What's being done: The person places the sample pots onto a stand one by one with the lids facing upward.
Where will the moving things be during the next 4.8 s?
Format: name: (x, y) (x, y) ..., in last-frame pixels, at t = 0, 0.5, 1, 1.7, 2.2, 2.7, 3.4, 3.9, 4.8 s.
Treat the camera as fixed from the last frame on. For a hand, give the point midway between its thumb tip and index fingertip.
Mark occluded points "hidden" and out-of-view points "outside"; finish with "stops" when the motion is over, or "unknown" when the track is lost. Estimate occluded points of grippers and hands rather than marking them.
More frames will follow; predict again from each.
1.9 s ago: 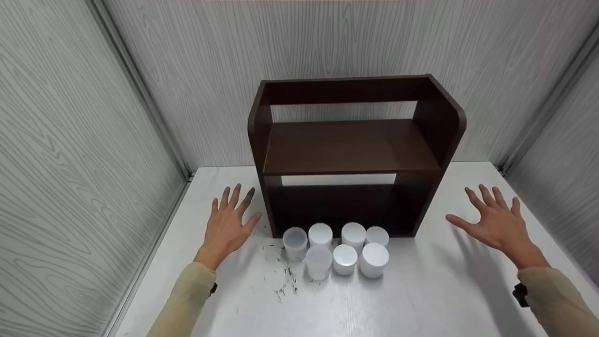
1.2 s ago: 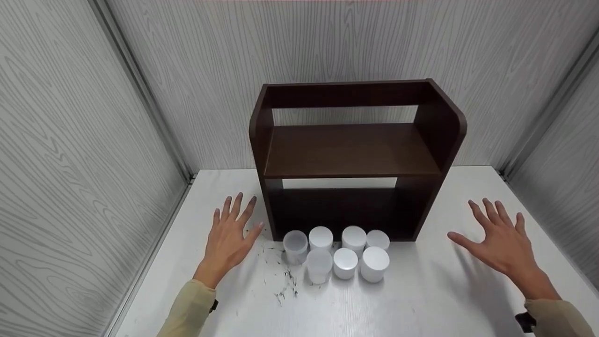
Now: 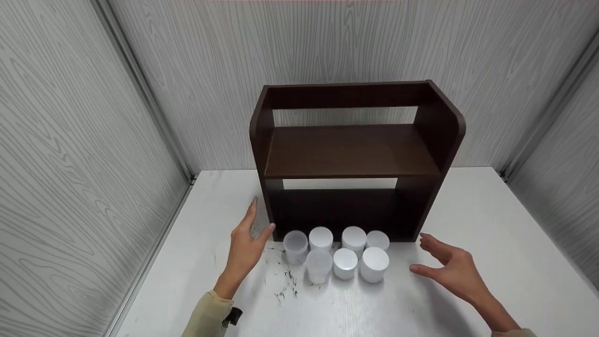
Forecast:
white lidded sample pot: (374, 265) (374, 265) (374, 265) (374, 265) (373, 265) (372, 266) (371, 266) (374, 264) (365, 223)
left hand: (261, 206) (260, 201) (263, 194) (270, 192) stops
right hand: (411, 245) (391, 248) (381, 252) (376, 256) (373, 256) (372, 257) (370, 256) (372, 255) (363, 214)

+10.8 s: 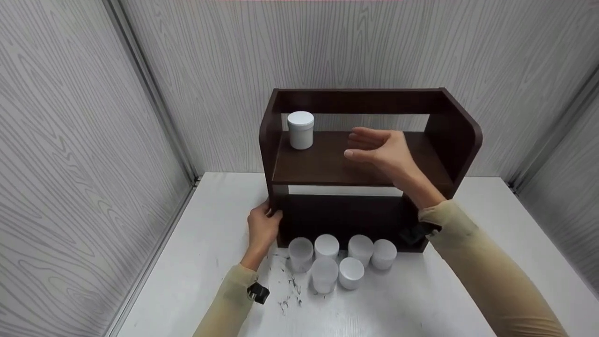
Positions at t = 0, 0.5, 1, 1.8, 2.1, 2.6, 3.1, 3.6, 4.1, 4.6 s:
right hand: (346, 136) (364, 172) (391, 216) (395, 242) (394, 246) (393, 247) (390, 246) (385, 244) stops

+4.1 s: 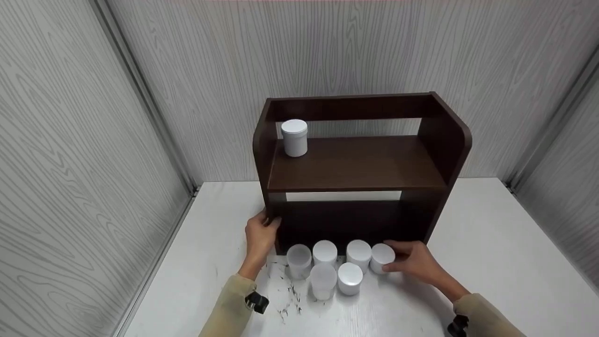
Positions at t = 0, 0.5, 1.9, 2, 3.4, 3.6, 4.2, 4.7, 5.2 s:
white lidded sample pot: (382, 258) (384, 259) (383, 261) (383, 261) (390, 262) (390, 261) (388, 255) (384, 248) (376, 232)
right hand: (379, 249) (381, 251) (382, 253) (382, 253) (388, 253) (388, 252) (386, 247) (380, 239) (372, 224)

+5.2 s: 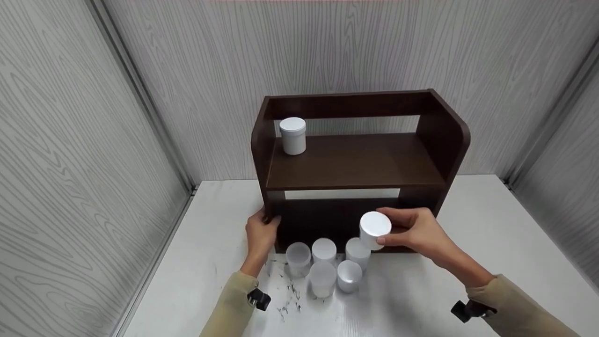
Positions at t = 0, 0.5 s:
white lidded sample pot: (374, 230) (365, 211)
right hand: (371, 222) (362, 204)

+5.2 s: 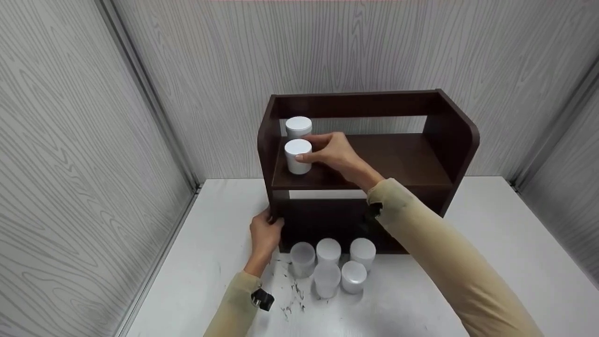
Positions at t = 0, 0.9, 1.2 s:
right hand: (294, 144) (325, 156) (345, 180)

